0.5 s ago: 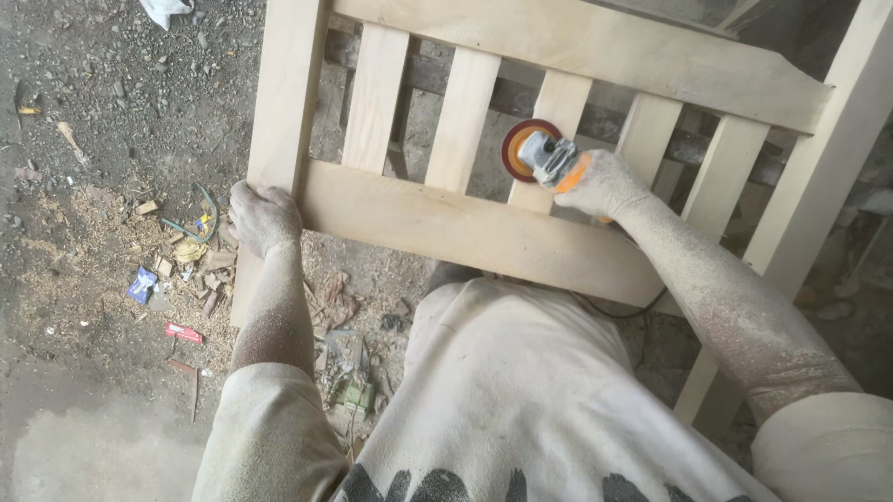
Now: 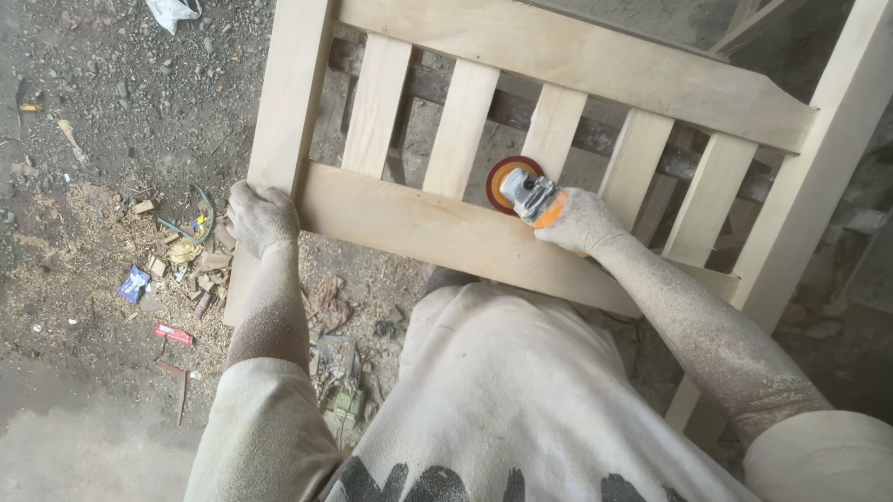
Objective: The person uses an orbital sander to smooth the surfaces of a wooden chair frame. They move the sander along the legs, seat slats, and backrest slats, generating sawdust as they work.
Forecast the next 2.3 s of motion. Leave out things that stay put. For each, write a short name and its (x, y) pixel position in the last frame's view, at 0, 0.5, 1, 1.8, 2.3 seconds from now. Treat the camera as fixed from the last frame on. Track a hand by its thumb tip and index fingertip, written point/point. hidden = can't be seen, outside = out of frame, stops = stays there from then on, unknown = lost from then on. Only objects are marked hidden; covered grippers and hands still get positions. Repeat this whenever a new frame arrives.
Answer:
orange and gray power sander: (532, 197) (567, 191) (562, 204) (559, 141) (578, 132)
right hand: (539, 227)/(558, 211) (570, 230)/(589, 211) (567, 244)/(584, 225) (566, 182)/(583, 167) (587, 174)/(606, 157)

